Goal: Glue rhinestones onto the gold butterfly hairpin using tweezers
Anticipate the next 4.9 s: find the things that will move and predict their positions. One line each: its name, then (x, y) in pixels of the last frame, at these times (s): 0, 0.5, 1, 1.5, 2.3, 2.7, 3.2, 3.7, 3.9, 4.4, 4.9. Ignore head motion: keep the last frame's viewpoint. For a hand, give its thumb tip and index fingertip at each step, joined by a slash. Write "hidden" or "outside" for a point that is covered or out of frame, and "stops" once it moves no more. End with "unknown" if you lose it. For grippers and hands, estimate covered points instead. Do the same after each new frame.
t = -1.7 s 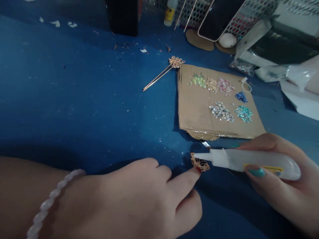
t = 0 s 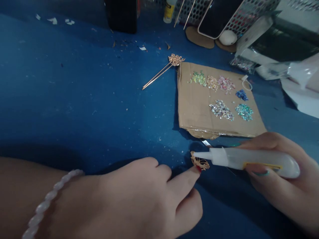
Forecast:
translucent glue bottle: (251, 160) (255, 160) (267, 173) (262, 176) (257, 171) (259, 170) (258, 171) (260, 170) (261, 170) (260, 160) (260, 161)
left hand: (175, 216)/(191, 196) (175, 216)/(190, 195) (180, 221)/(191, 196) (180, 223)/(191, 196) (175, 216)/(188, 196) (175, 218)/(189, 195) (177, 215)/(189, 195) (178, 217)/(190, 196) (177, 217)/(190, 196) (179, 216)/(188, 195) (179, 220)/(188, 197)
right hand: (240, 157)/(238, 154) (243, 159)/(240, 152) (240, 178)/(246, 157) (245, 176)/(250, 163) (235, 166)/(243, 157) (237, 167)/(247, 158) (235, 168)/(244, 158) (241, 167)/(249, 157) (242, 166)/(248, 156) (242, 156)/(245, 146) (245, 161)/(248, 150)

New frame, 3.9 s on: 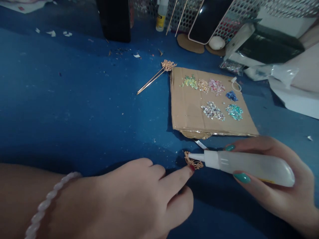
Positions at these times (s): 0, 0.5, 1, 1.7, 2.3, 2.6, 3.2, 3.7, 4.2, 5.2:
translucent glue bottle: (246, 165) (247, 156) (246, 157) (247, 157) (247, 159) (245, 160) (243, 174) (241, 186) (238, 193) (235, 196)
white tissue: hidden hidden hidden hidden hidden hidden (161, 196) (156, 205) (152, 205) (152, 202)
left hand: (173, 215)/(185, 195) (174, 214)/(183, 193) (174, 218)/(183, 196) (176, 219)/(183, 195) (177, 214)/(181, 192) (182, 216)/(179, 195) (195, 179)/(194, 179) (196, 180)/(194, 191) (176, 178)/(185, 192) (170, 181)/(177, 190)
right hand: (229, 163)/(235, 153) (231, 153)/(233, 144) (233, 158)/(236, 148) (234, 159)/(236, 148) (242, 161)/(236, 149) (229, 164)/(229, 153) unknown

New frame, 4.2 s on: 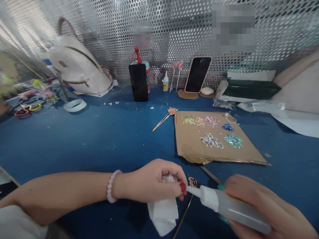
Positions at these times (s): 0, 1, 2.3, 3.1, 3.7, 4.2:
translucent glue bottle: (232, 208) (232, 212) (235, 204) (238, 200) (239, 195) (232, 184)
white tissue: (163, 211) (164, 211) (161, 209) (161, 210) (157, 211) (159, 230)
left hand: (178, 189)/(184, 198) (175, 192)/(179, 197) (182, 181)/(186, 189) (178, 184)/(185, 186) (173, 177)/(169, 187) (186, 221)/(189, 206)
right hand: (230, 204)/(221, 195) (234, 208)/(221, 200) (230, 201)/(227, 192) (233, 199)/(231, 190) (236, 194)/(230, 182) (228, 184)/(223, 179)

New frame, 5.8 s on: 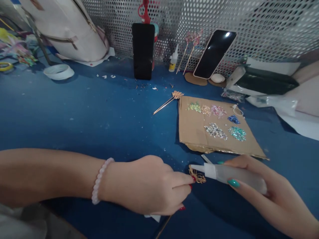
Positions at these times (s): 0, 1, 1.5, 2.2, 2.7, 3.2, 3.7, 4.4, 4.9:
translucent glue bottle: (232, 175) (235, 176) (234, 176) (233, 177) (233, 176) (234, 177) (235, 179) (236, 178) (238, 180)
left hand: (184, 203)/(185, 188) (176, 195)/(185, 191) unknown

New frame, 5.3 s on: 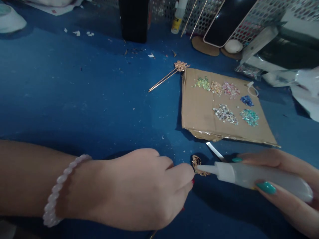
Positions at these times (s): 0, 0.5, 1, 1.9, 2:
left hand: (175, 192)/(171, 190) (179, 197)/(175, 187) (180, 198)/(178, 185) stops
right hand: (253, 172)/(241, 167) (255, 174)/(242, 169) (258, 176)/(241, 170) stops

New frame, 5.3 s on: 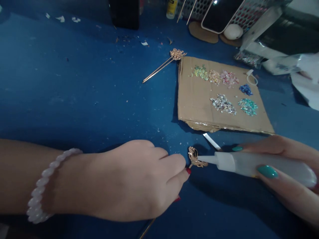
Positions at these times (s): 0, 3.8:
left hand: (176, 184)/(170, 181) (178, 189)/(180, 176)

